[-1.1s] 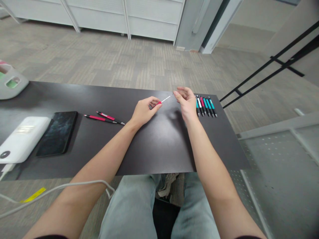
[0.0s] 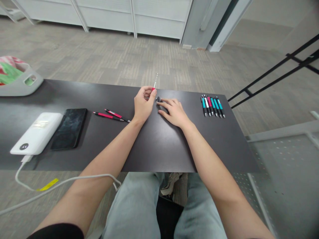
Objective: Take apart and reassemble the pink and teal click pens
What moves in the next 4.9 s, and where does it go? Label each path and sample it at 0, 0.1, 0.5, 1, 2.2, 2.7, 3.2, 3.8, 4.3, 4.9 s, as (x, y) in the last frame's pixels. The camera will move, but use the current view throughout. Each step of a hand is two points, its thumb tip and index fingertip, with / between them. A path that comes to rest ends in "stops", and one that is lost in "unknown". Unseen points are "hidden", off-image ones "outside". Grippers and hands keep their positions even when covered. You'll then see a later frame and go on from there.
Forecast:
pink click pen: (153, 90) (152, 90) (153, 90) (156, 93) (163, 101) (163, 102) (162, 101) (163, 102) stops
black pen grip: (159, 99) (159, 99) (162, 99) (177, 94) (181, 91) (171, 99) (170, 100) (171, 101) stops
left hand: (157, 88)/(153, 90) (157, 87)/(153, 90) (158, 88)/(153, 91) (160, 92)/(156, 94) (166, 104)/(165, 103) (165, 104)/(164, 103) (166, 104)/(164, 102) (165, 105)/(165, 104) (167, 106)/(164, 105) (169, 105)/(164, 106)
right hand: (158, 112)/(154, 105) (159, 111)/(155, 104) (160, 109)/(158, 105) (169, 95)/(178, 98) (172, 87)/(178, 88) (166, 96)/(174, 98) (165, 94)/(175, 101) (165, 95)/(176, 104) (165, 98)/(175, 105) (164, 99)/(175, 106)

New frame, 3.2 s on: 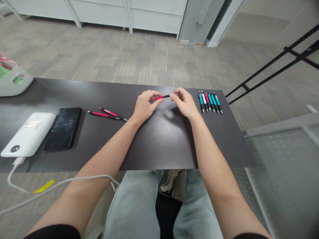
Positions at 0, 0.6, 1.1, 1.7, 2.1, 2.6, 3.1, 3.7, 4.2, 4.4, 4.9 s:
pink click pen: (159, 98) (160, 99) (160, 100) (160, 100) (160, 100) (163, 100) (161, 100) (142, 88) (149, 92) (155, 95) (156, 96)
black pen grip: (166, 96) (167, 98) (167, 99) (167, 100) (167, 100) (168, 98) (168, 99) (148, 79) (156, 86) (162, 91) (164, 93)
silver pen tip: (153, 97) (153, 97) (153, 97) (153, 97) (153, 97) (153, 97) (153, 97) (153, 97) (165, 90) (172, 87) (173, 90)
left hand: (163, 101)/(161, 99) (162, 102)/(162, 101) (164, 103)/(161, 102) (166, 102)/(161, 103) (164, 102)/(160, 103) (162, 98)/(162, 103) (163, 100)/(162, 102) (150, 81)/(148, 83) (152, 90)/(152, 90) (155, 95)/(155, 95) (157, 97)/(157, 97)
right hand: (161, 91)/(172, 98) (162, 92)/(173, 101) (162, 94)/(172, 101) (161, 96)/(172, 103) (161, 97)/(171, 103) (163, 95)/(173, 102) (161, 95)/(173, 103) (148, 109)/(150, 101) (159, 88)/(160, 91) (165, 82)/(170, 85) (167, 87)/(172, 91)

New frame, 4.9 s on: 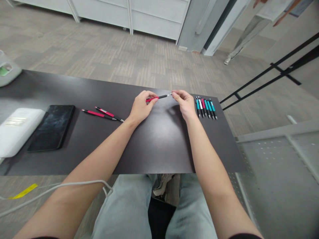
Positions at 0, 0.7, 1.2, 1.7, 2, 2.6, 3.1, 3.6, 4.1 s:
pink click pen: (155, 98) (156, 100) (157, 100) (161, 102) stops
silver pen tip: (171, 94) (170, 99) (170, 99) hidden hidden hidden hidden hidden (163, 90)
left hand: (155, 99)/(156, 100) (157, 102)/(159, 102) (158, 102)/(160, 101) (161, 101)/(160, 104) (161, 100)/(160, 103) (161, 102)/(162, 105) (162, 99)/(162, 104) (161, 101)/(160, 103) (168, 102)/(160, 103)
right hand: (166, 90)/(170, 94) (161, 93)/(170, 100) (163, 93)/(172, 103) (164, 91)/(175, 101) (164, 90)/(175, 102) (164, 90)/(175, 100) (163, 89)/(175, 100) (163, 89)/(173, 100) (154, 97)/(160, 98)

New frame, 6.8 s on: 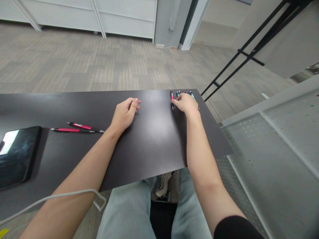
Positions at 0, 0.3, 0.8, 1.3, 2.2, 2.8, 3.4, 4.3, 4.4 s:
pink click pen: (172, 98) (171, 98) (174, 100) (177, 100) stops
black pen grip: (173, 106) (172, 106) (176, 107) (180, 107) stops
silver pen tip: (173, 110) (173, 109) (176, 111) (181, 111) stops
pink click pen: (83, 126) (83, 126) (83, 126) (83, 126) (85, 126) (78, 112) (153, 85) (134, 100) (132, 100)
black pen grip: (96, 129) (96, 129) (96, 129) (96, 129) (98, 129) (120, 106) (142, 84) (127, 95) (126, 96)
silver pen tip: (102, 131) (102, 131) (102, 131) (102, 131) hidden hidden (135, 83) hidden hidden
left hand: (139, 98)/(140, 105) (139, 98)/(140, 105) (141, 97)/(140, 106) (141, 96)/(140, 106) (155, 108)/(153, 110) (152, 109)/(155, 113) (133, 84)/(137, 93) (121, 81)/(127, 87) (122, 82)/(126, 89)
right hand: (173, 101)/(174, 102) (172, 103)/(173, 106) (176, 104)/(176, 105) (179, 104)/(180, 103) (87, 123)/(85, 121) (73, 119)/(83, 115) (153, 82)/(164, 88) unknown

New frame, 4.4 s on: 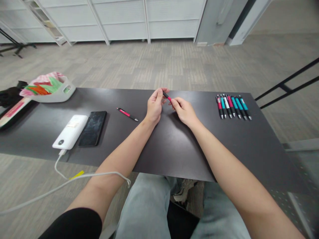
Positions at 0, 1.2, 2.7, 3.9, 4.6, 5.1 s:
left hand: (164, 83)/(166, 89) (165, 83)/(166, 87) (171, 83)/(170, 93) stops

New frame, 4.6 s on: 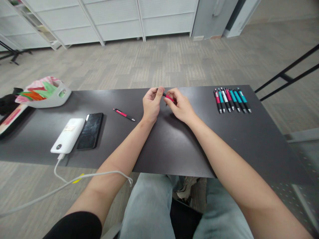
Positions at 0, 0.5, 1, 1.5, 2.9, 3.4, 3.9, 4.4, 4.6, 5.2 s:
pink click pen: (169, 98) (170, 98) (175, 99) (182, 95) (184, 89) (183, 90) (184, 90) (182, 90) (182, 90) (180, 92)
black pen grip: (163, 94) (165, 95) (158, 91) (153, 90) (159, 107) (159, 104) (161, 99) (170, 103) stops
left hand: (166, 79)/(161, 92) (167, 79)/(160, 92) (158, 75)/(157, 87) (151, 76)/(151, 84) (165, 118)/(162, 104) (166, 112)/(158, 102) (165, 106)/(163, 97) (174, 111)/(170, 101) (169, 105)/(168, 100) (169, 101)/(166, 97)
right hand: (157, 97)/(166, 98) (158, 95)/(167, 99) (161, 97)/(168, 99) (169, 91)/(174, 97) (172, 83)/(179, 91) (174, 83)/(178, 91) (172, 82)/(179, 92) (171, 83)/(177, 91) (171, 84)/(177, 91) (169, 86)/(177, 94)

